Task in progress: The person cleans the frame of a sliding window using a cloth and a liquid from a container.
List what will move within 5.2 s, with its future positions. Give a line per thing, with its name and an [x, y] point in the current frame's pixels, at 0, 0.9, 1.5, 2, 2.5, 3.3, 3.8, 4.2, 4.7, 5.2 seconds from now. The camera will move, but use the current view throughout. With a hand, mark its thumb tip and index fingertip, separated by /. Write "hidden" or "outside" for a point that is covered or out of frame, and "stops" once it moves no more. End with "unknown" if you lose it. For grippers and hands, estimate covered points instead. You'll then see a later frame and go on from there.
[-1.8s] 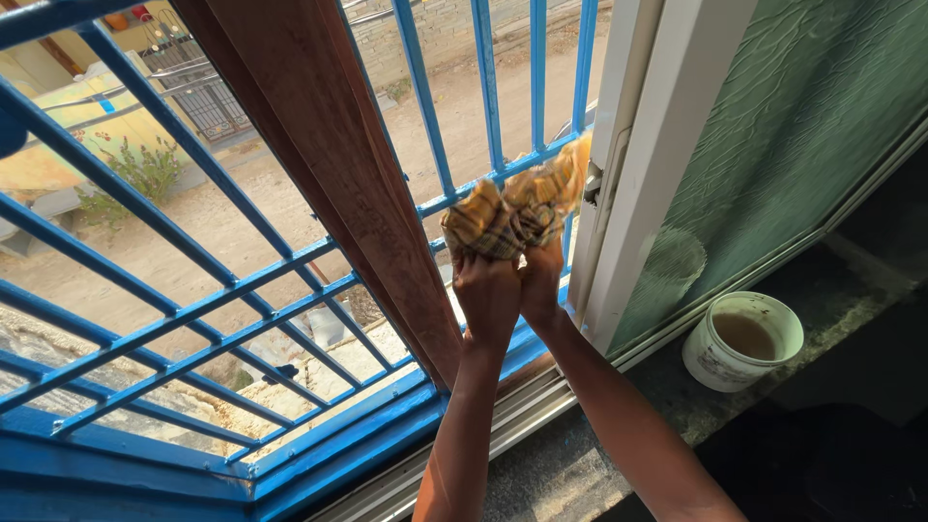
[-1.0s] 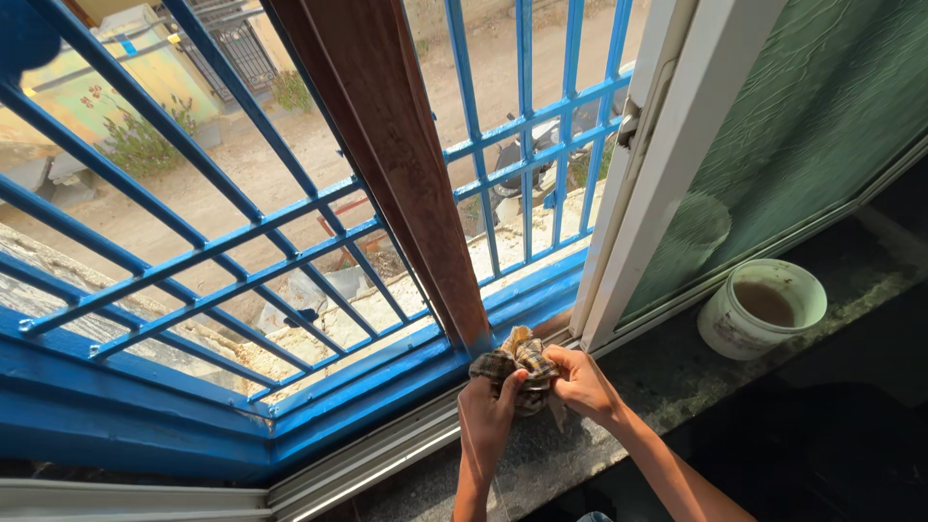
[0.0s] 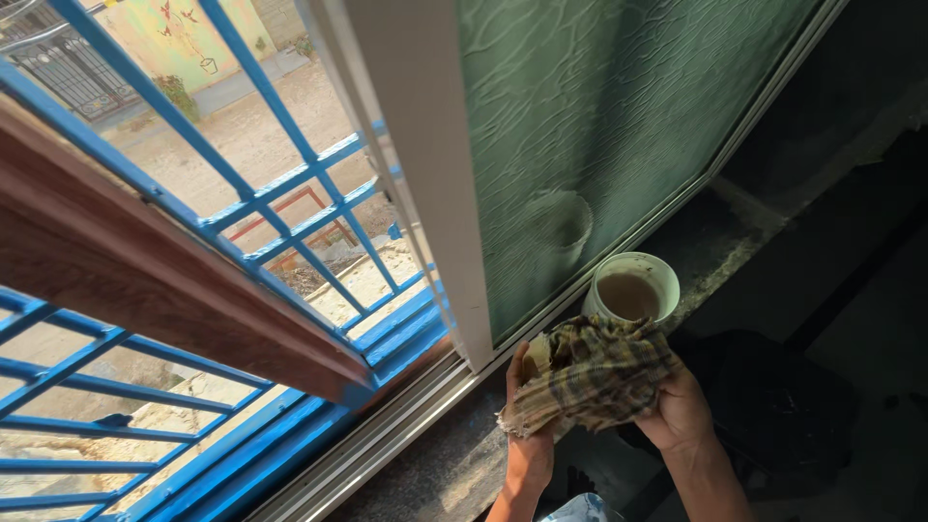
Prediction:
plaid cleaning cloth: [592, 378] [461, 426] [361, 512] outside [279, 491] [312, 480] [251, 518] outside outside outside
left hand: [566, 402]/[526, 348] [441, 450]/[434, 435] outside outside outside/[245, 520] outside/[237, 518] outside outside outside outside
right hand: [646, 365]/[629, 343] [516, 412]/[499, 365] [410, 520]/[393, 453] outside/[373, 517] [325, 489]/[290, 480] [278, 521]/[247, 509] outside outside outside outside

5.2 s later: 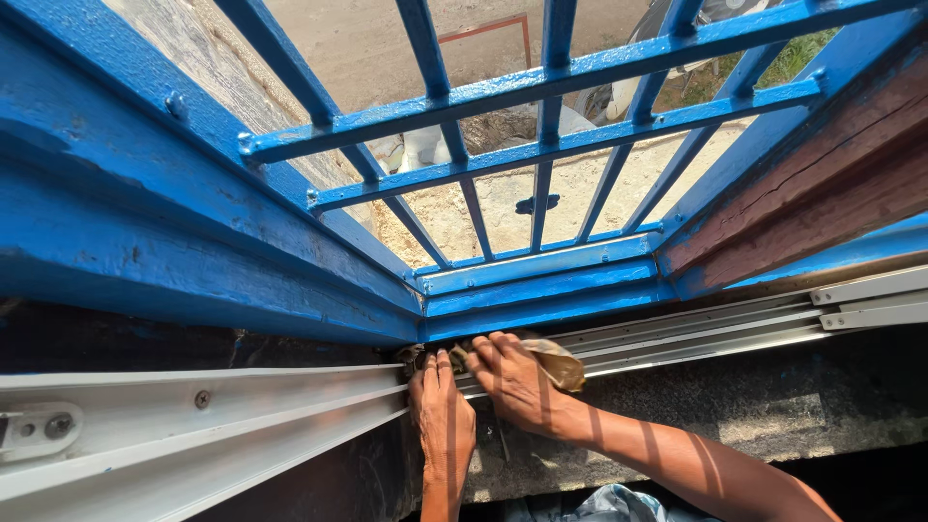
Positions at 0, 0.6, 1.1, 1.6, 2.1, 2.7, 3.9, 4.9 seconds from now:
plaid cleaning cloth: [529, 358] [560, 332] [662, 314] [460, 341] [601, 332] [658, 320] [501, 342] [737, 339]
left hand: [453, 379]/[444, 351] [552, 344]/[545, 334] [616, 325]/[628, 303] [441, 354]/[443, 339] [569, 329]/[567, 329] [618, 324]/[627, 309] [473, 354]/[476, 333] [673, 367]/[678, 343]
right hand: [491, 381]/[469, 350] [604, 330]/[591, 321] [709, 318]/[694, 297] [487, 344]/[487, 338] [653, 326]/[637, 311] [701, 315]/[704, 297] [537, 343]/[530, 328] [824, 339]/[801, 316]

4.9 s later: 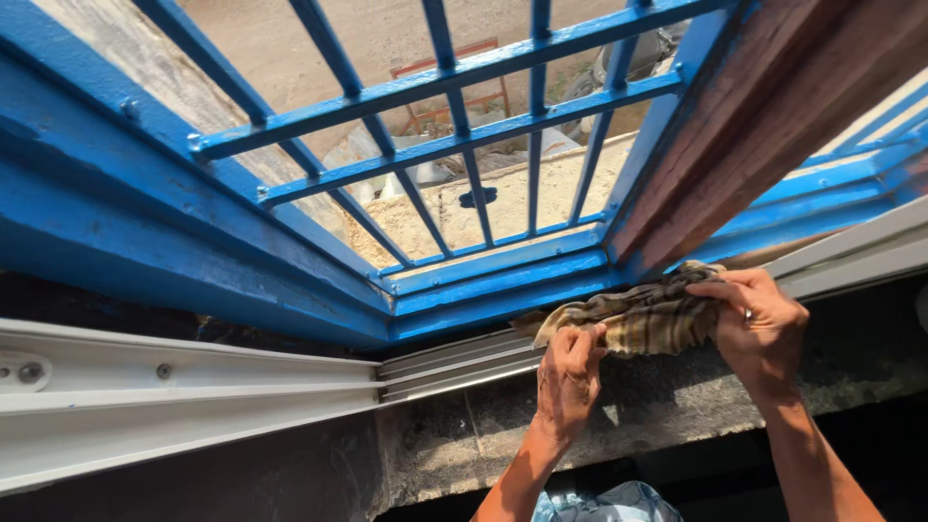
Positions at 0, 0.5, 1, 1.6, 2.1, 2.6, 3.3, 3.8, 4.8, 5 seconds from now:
plaid cleaning cloth: [645, 315] [791, 381] [877, 420] [892, 409] [682, 345] [679, 316] [692, 285] [688, 283] [666, 289] [664, 296]
left hand: [595, 349]/[596, 326] [699, 364]/[694, 365] [815, 391]/[805, 395] [874, 462]/[860, 369] [639, 376]/[673, 333] [661, 368]/[670, 294] [654, 332]/[676, 295] [671, 323]/[670, 291] [689, 309]/[708, 272] [693, 305]/[702, 270]
right hand: [719, 305]/[694, 286] [901, 335]/[889, 315] outside outside [766, 357]/[761, 337] [706, 322]/[698, 296] [734, 280]/[735, 262] [725, 286]/[724, 270] [709, 285]/[712, 268] [721, 294]/[720, 264]

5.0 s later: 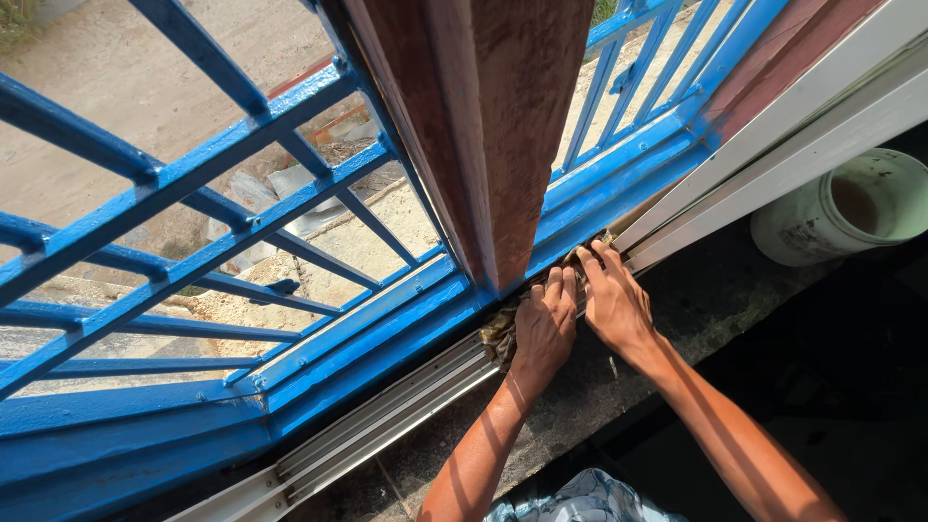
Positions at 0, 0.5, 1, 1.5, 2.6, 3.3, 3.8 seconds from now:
plaid cleaning cloth: [539, 300] [542, 299] [541, 298] [466, 356] [475, 352] [543, 307] [590, 269]
left hand: [567, 302]/[566, 266] [565, 310]/[564, 278] [543, 317]/[552, 286] [445, 374]/[456, 349] [464, 361]/[452, 337] [560, 303]/[558, 274] [568, 297]/[570, 261]
right hand: [590, 284]/[582, 255] [586, 281]/[586, 252] [593, 285]/[572, 256] [498, 347]/[489, 325] [499, 321]/[492, 310] [587, 286]/[582, 277] [617, 276]/[620, 231]

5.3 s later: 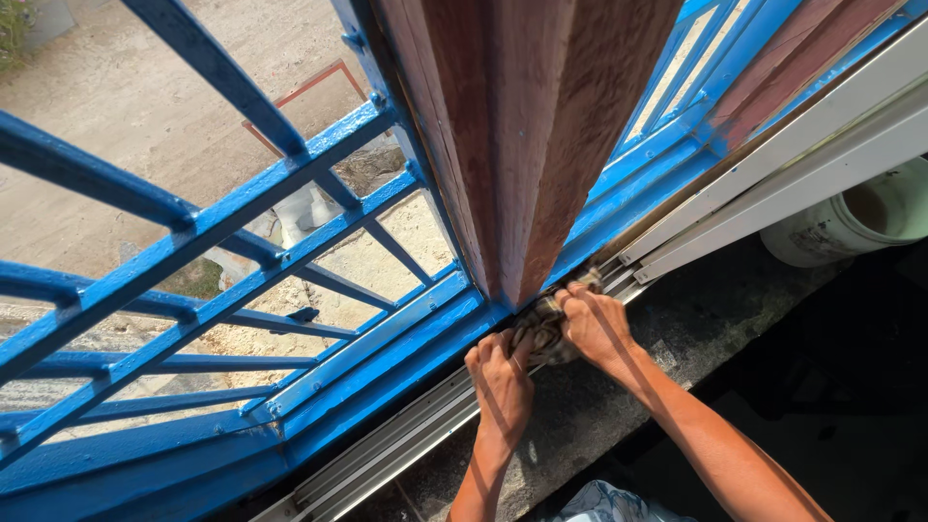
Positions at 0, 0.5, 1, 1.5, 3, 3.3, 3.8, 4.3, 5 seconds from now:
plaid cleaning cloth: [545, 328] [486, 382] [559, 333] [552, 331] [363, 491] [499, 381] [494, 377] [338, 518] outside
left hand: [515, 359]/[528, 336] [453, 444]/[458, 413] [608, 347]/[590, 310] [584, 328]/[574, 306] [419, 455]/[403, 432] [571, 338]/[555, 321] [534, 364]/[537, 336] [378, 519]/[353, 490] outside
right hand: [573, 310]/[564, 296] [530, 374]/[513, 342] [629, 313]/[615, 275] [604, 297]/[598, 284] [449, 428]/[426, 419] [593, 322]/[571, 300] [558, 330]/[546, 316] [370, 490]/[357, 476] outside

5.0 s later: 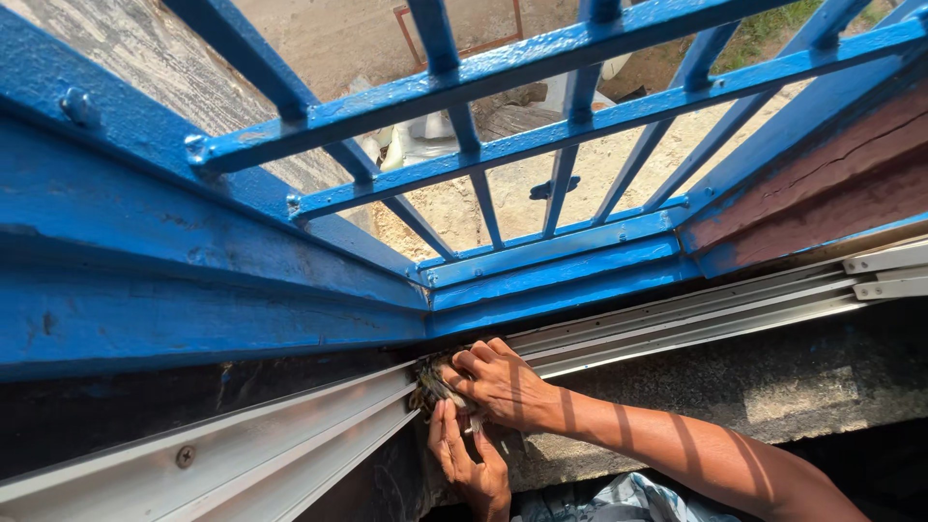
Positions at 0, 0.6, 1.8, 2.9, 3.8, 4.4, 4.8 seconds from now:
plaid cleaning cloth: [438, 387] [482, 355] [730, 421] [526, 375] stops
left hand: [475, 432]/[450, 401] [501, 384]/[470, 356] [793, 452]/[754, 377] [438, 416]/[411, 376] [448, 404]/[407, 375] [445, 411]/[419, 377] [459, 410]/[424, 376]
right hand: [463, 406]/[446, 371] [506, 355]/[504, 334] [795, 503]/[764, 354] [419, 376]/[406, 359] [414, 380]/[396, 354] [412, 384]/[406, 368] [460, 402]/[434, 357]

